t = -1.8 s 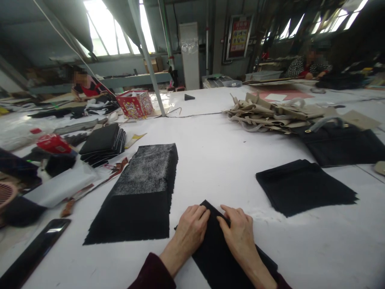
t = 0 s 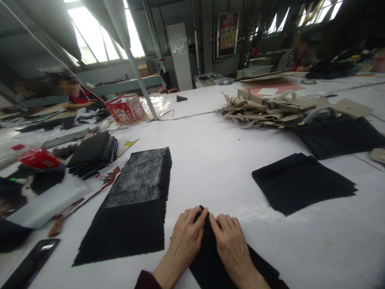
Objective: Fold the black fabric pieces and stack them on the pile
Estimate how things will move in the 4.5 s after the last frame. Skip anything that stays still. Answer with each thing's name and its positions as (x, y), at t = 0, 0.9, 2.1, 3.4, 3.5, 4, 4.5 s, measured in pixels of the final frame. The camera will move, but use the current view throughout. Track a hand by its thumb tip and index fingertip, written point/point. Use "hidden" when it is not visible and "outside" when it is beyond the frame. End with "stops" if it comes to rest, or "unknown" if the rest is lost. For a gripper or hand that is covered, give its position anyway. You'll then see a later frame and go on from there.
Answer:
black fabric piece: (212, 258) (211, 257) (220, 268) (230, 279) (231, 281) (236, 281) (237, 283)
left hand: (198, 224)/(208, 210) (197, 217)/(206, 205) (204, 227)/(219, 214) (221, 244)/(240, 234) (224, 246)/(242, 236) (230, 253)/(251, 242) (236, 255)/(256, 247)
right hand: (218, 227)/(209, 215) (213, 216)/(206, 208) (234, 238)/(224, 226) (258, 257)/(245, 246) (259, 259)/(246, 247) (268, 267)/(253, 252) (271, 273)/(257, 259)

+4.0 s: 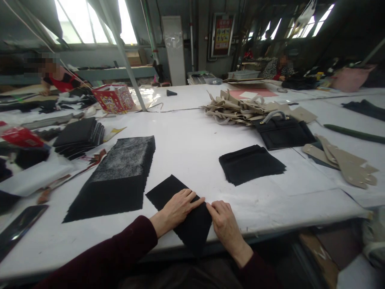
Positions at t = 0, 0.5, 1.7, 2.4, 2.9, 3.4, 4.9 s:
black fabric piece: (188, 215) (187, 215) (182, 212) (223, 200) (242, 166) (250, 163) (250, 163)
black fabric piece: (108, 197) (108, 197) (108, 197) (108, 197) (107, 197) (106, 197) (15, 222)
left hand: (190, 206)/(206, 199) (194, 207)/(208, 201) (170, 181)/(178, 177) (214, 184)/(218, 179) (223, 159)/(224, 155) (133, 187)/(132, 187) (58, 214)/(70, 209)
right hand: (213, 212)/(206, 205) (214, 215)/(208, 209) (213, 214)/(209, 209) (244, 197)/(238, 194) (258, 149)/(252, 147) (223, 174)/(221, 170) (145, 180)/(143, 182)

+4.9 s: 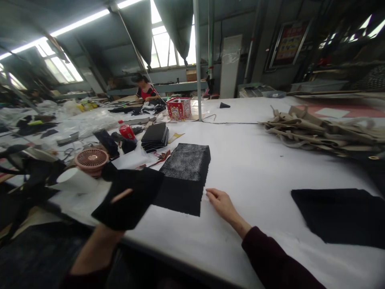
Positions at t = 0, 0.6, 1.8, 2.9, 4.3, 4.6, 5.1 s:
black fabric piece: (129, 197) (246, 253) (238, 239) (235, 240) (254, 256) (255, 258) (259, 262)
left hand: (157, 204)/(160, 200) (225, 223)/(230, 219) (223, 212)/(233, 205) (218, 211)/(229, 203) (228, 222)/(247, 218) (233, 226)/(252, 223) (241, 234)/(262, 234)
right hand: (209, 192)/(204, 193) (238, 215)/(235, 214) (240, 218)/(232, 209) (236, 214)/(229, 206) (269, 249)/(259, 236) (275, 257)/(264, 241) (281, 262)/(270, 245)

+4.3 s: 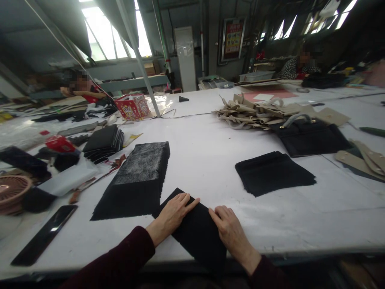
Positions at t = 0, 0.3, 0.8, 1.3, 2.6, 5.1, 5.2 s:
black fabric piece: (197, 230) (197, 230) (198, 231) (198, 230) (198, 220) (271, 172) (271, 172)
black fabric piece: (129, 199) (129, 199) (129, 199) (129, 199) (129, 199) (124, 202) (165, 209)
left hand: (183, 208)/(199, 199) (188, 210)/(202, 202) (194, 215)/(210, 208) (200, 219)/(219, 213) (191, 202)/(188, 206) (151, 209)/(151, 209) (174, 216)/(178, 216)
right hand: (216, 218)/(208, 210) (221, 222)/(212, 213) (225, 224)/(216, 215) (228, 228)/(219, 216) (217, 223)/(214, 220) (174, 184)/(172, 191) (184, 184)/(183, 195)

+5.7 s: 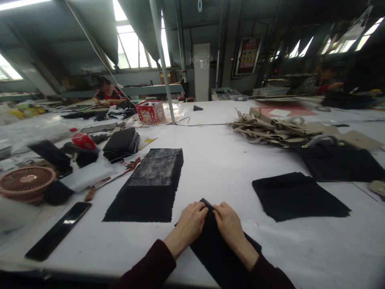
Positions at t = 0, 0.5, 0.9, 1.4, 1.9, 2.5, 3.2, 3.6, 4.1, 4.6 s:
black fabric piece: (215, 249) (212, 247) (211, 246) (209, 243) (209, 242) (211, 245) (216, 249) (219, 251) (222, 252) (223, 249)
left hand: (203, 215)/(209, 213) (200, 214)/(211, 204) (199, 213)/(209, 203) (201, 211)/(207, 201) (202, 209)/(206, 199) (201, 212)/(209, 204) (204, 218)/(216, 210) (206, 221)/(223, 215) (213, 224)/(232, 220) (217, 223)/(226, 210)
right hand: (217, 211)/(212, 212) (217, 216)/(210, 207) (217, 217)/(209, 207) (217, 217)/(208, 207) (217, 217)/(209, 207) (215, 214)/(208, 206) (231, 228)/(222, 219) (242, 238)/(233, 228) (249, 244)/(238, 232) (253, 244)/(244, 233)

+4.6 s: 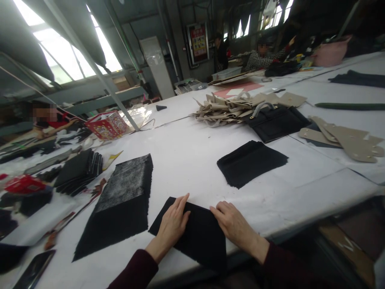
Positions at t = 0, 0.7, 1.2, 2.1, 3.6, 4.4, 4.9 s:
black fabric piece: (197, 231) (196, 231) (195, 232) (186, 233) (189, 234) (194, 233) (195, 234)
left hand: (186, 211)/(191, 197) (190, 222)/(195, 213) (189, 222)/(191, 217) (171, 209)/(176, 200) (178, 216)/(189, 204) (186, 218)/(203, 207) (188, 219)/(206, 207)
right hand: (218, 215)/(210, 210) (197, 198)/(199, 206) (188, 197)/(190, 202) (186, 201)/(186, 200) (204, 213)/(196, 211) (215, 216)/(206, 211) (219, 218)/(211, 215)

